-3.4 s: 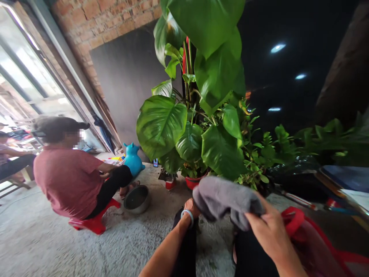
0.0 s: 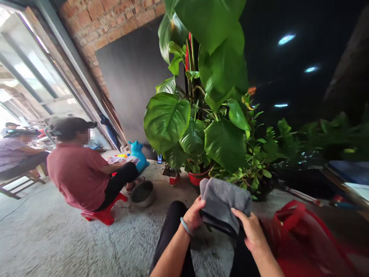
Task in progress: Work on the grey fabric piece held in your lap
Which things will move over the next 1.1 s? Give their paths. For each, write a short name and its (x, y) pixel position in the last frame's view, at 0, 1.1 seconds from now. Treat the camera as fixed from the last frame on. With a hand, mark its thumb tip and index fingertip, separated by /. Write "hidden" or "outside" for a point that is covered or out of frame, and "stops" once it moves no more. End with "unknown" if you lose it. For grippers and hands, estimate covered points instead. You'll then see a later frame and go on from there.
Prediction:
grey fleece cloth: (225, 203) (249, 135)
left hand: (213, 205)/(211, 197) (190, 197)/(186, 196)
right hand: (230, 206)/(230, 204) (245, 144)/(251, 145)

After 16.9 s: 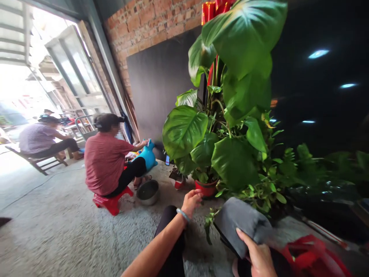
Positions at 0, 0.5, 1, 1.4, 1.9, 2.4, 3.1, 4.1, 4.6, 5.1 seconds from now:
grey fleece cloth: (241, 224) (186, 178) (189, 171) (188, 163) (178, 171) (190, 173) (213, 173) (213, 173) (211, 172) hidden
left hand: (206, 195)/(204, 193) (192, 184)/(188, 182) (182, 175)/(183, 170) (183, 172)/(183, 166) (178, 170)/(178, 167) (187, 172)/(186, 166) (206, 179)/(207, 172) (208, 177)/(209, 169) (203, 175)/(205, 168) unknown
right hand: (238, 226)/(240, 227) (191, 203)/(187, 186) (233, 239)/(228, 230) (231, 235)/(226, 229) (232, 231)/(228, 228) (233, 231)/(229, 229) (234, 231)/(231, 230) (237, 230)/(235, 231) stops

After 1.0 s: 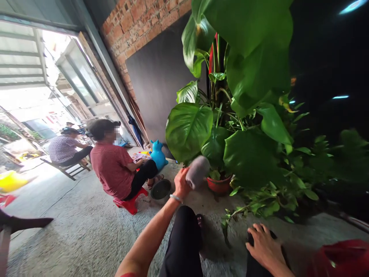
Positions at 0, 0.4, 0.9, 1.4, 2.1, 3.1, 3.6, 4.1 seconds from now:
grey fleece cloth: (198, 172) (196, 162) (187, 171) (200, 173) (224, 172) (225, 172) (222, 171) hidden
left hand: (191, 176)/(191, 171) (191, 173)/(191, 167) (186, 170)/(187, 167) (196, 172)/(194, 166) (218, 178)/(218, 170) (220, 176)/(220, 167) (214, 175)/(215, 167) unknown
right hand: (254, 242)/(248, 232) (251, 238)/(245, 230) (252, 234)/(247, 230) (253, 233)/(249, 231) (254, 234)/(251, 232) (259, 233)/(257, 234) stops

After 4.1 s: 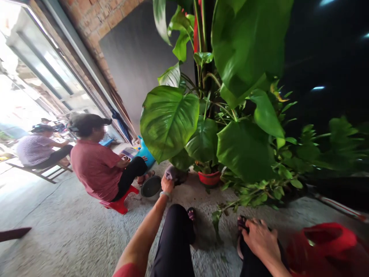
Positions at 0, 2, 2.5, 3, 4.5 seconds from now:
grey fleece cloth: hidden hidden (149, 140) (200, 185) (226, 220)

